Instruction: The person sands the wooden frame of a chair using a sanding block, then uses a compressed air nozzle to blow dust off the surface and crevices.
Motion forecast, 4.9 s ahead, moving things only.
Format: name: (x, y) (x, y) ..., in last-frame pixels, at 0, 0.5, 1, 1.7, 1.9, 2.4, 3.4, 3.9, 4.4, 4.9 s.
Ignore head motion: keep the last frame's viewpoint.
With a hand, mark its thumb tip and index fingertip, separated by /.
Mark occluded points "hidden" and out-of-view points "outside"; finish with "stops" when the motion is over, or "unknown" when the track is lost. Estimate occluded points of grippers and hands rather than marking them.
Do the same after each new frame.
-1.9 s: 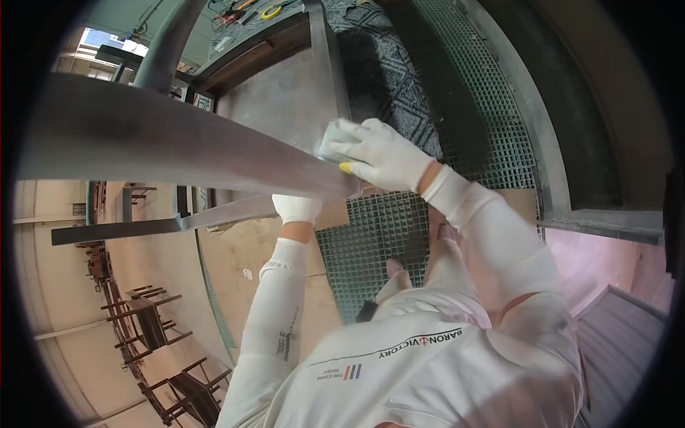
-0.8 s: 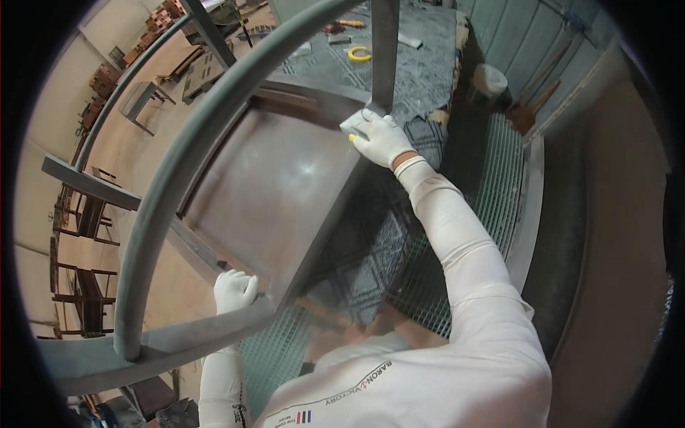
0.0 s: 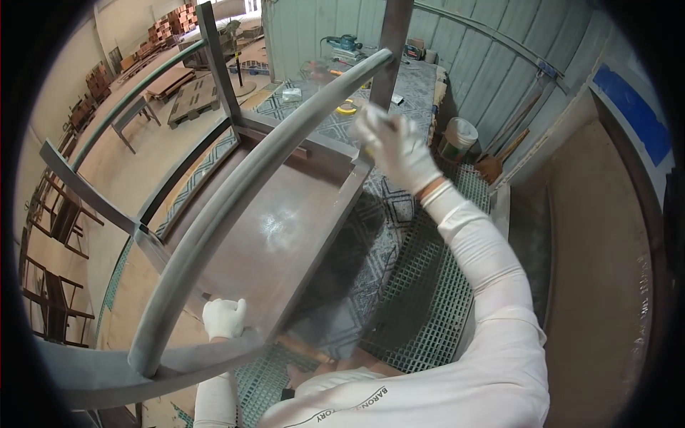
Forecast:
sanding block with orange edge: (370, 124) (390, 101) (387, 97) (378, 158) (396, 94) (382, 82) (392, 107) (369, 160) (363, 66) (193, 268)
left hand: (241, 301)/(237, 318) (239, 305)/(234, 322) (236, 313)/(230, 330) (236, 308)/(230, 327) (236, 307)/(230, 326) (236, 308)/(231, 326) (238, 306)/(233, 325) (238, 298)/(234, 314) (240, 302)/(235, 319) (232, 309)/(231, 310)
right hand: (379, 150)/(363, 124) (403, 119)/(380, 99) (399, 112)/(370, 93) (390, 168)/(367, 159) (398, 110)/(390, 94) (392, 105)/(368, 86) (403, 125)/(380, 107) (365, 172)/(380, 142) (348, 92)/(347, 56) (209, 291)/(188, 272)

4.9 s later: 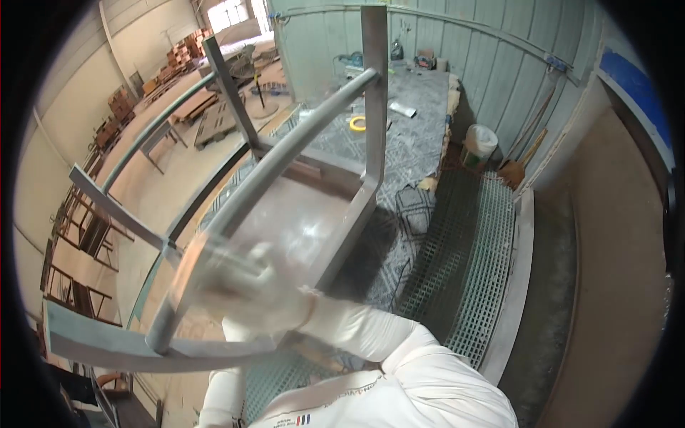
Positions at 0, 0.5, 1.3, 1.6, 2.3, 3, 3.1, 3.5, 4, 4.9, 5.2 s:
sanding block with orange edge: (209, 273) (345, 102) (228, 264) (203, 335) (88, 346) (203, 352) (199, 352) (218, 346) (202, 328) (258, 250) (230, 273)
left hand: (255, 317)/(254, 318) (260, 309)/(258, 325) (263, 304)/(261, 316) (259, 298)/(256, 312) (259, 304)/(256, 318) (260, 304)/(259, 324) (259, 305)/(257, 324) (258, 306)/(257, 324) (260, 303)/(259, 319) stops
right hand: (222, 292)/(203, 275) (346, 132)/(335, 102) (224, 296)/(197, 278) (218, 351)/(197, 343) (116, 384)/(91, 351) (212, 365)/(186, 337) (209, 364)/(186, 334) (240, 379)/(214, 348) (205, 343)/(206, 330) (210, 335)/(199, 324) (224, 311)/(203, 293)

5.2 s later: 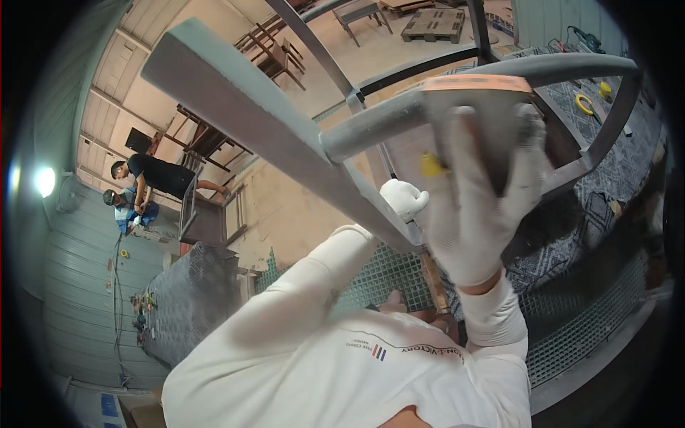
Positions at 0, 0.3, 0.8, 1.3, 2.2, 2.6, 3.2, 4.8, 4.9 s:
sanding block with orange edge: (478, 126) (465, 124) (384, 230) (303, 135) (436, 257) (389, 248) (382, 136) (372, 86) (377, 86)
left hand: (428, 195)/(418, 205) (424, 197)/(413, 209) (429, 196)/(422, 201) (429, 200)/(424, 203) (404, 245)/(414, 225) (332, 264)/(332, 267) (341, 252)/(341, 258) (325, 139)/(324, 141) (326, 136)/(326, 137)
right hand: (435, 165)/(434, 125) (433, 176)/(419, 114) (375, 257)/(379, 234) (316, 181)/(271, 129) (423, 275)/(450, 249) (379, 263)/(395, 241) (370, 143)/(386, 132) (364, 84)/(383, 91) (368, 84)/(388, 91)

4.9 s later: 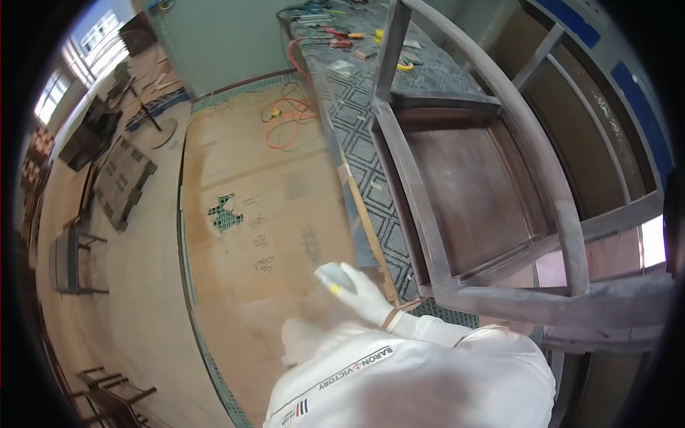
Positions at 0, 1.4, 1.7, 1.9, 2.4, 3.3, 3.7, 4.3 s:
sanding block with orange edge: (334, 278) (396, 110) (398, 115) (352, 117) (356, 119) (352, 102) (363, 117) (306, 114)
orange air blow gun with hose: (356, 36) (356, 36) (356, 36) (362, 42) (359, 47) (370, 28) (294, 112) (274, 126)
left hand: (287, 380)/(287, 380) (325, 90)/(326, 95) (328, 42)/(333, 41) (326, 37)/(327, 37) (336, 47)/(335, 49) (346, 89)/(353, 93) (364, 130)/(368, 111) (299, 111)/(308, 115)
right hand: (336, 291)/(344, 264) (390, 111)/(397, 112) (387, 104)/(408, 122) (343, 114)/(364, 118) (337, 113)/(360, 120) outside (282, 88)/(305, 103) (261, 126)/(277, 130)

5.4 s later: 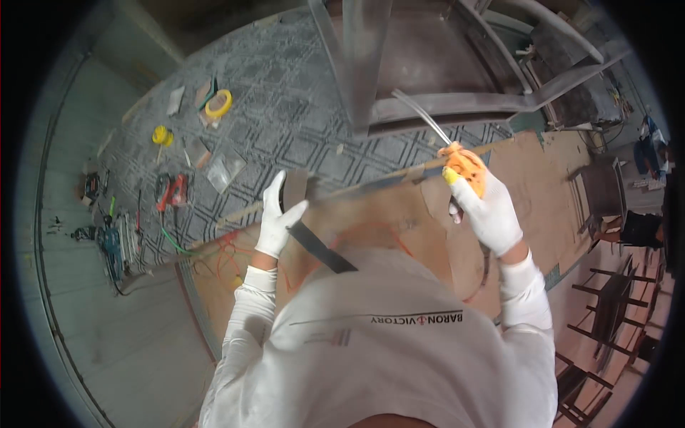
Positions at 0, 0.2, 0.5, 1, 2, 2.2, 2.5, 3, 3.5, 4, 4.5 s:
sanding block with orange edge: (294, 190) (303, 101) (310, 11) (303, 8) (323, 5) (315, 3) outside outside hidden outside outside
orange air blow gun with hose: (462, 169) (453, 160) (513, 77) (469, 94) outside outside outside outside outside outside (465, 110)
left hand: (301, 205)/(279, 174) (300, 112)/(295, 88) (303, 22)/outside (339, 25)/outside (357, 25)/outside (354, 15)/outside (358, 1)/outside outside unknown
right hand: (454, 175)/(448, 158) (454, 164)/(453, 143) (512, 90)/(506, 60) (471, 110)/(465, 105) outside outside outside outside outside outside (490, 119)/(464, 101)

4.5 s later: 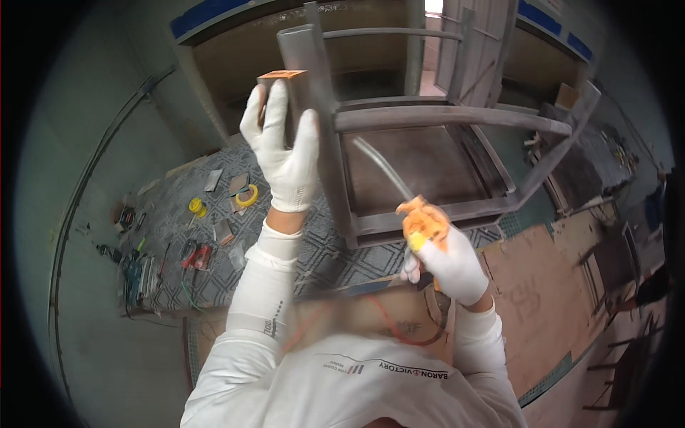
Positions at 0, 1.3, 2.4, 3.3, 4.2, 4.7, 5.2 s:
sanding block with orange edge: (283, 102) (527, 121) (539, 178) (509, 257) (592, 111) (582, 123) (582, 127)
orange air blow gun with hose: (425, 225) (586, 193) (570, 231) (494, 190) (460, 163) (464, 189) (464, 189)
left hand: (310, 118)/(280, 86) (524, 135)/(540, 123) (531, 196)/(539, 152) (499, 281)/(515, 234) (458, 187)/(470, 184) (454, 215)/(465, 208) (455, 221)/(464, 210)
right hand: (424, 234)/(409, 220) (575, 183)/(564, 193) (562, 227)/(561, 218) (490, 283)/(522, 229) (593, 129)/(584, 99) (586, 138)/(570, 113) (593, 140)/(579, 116)

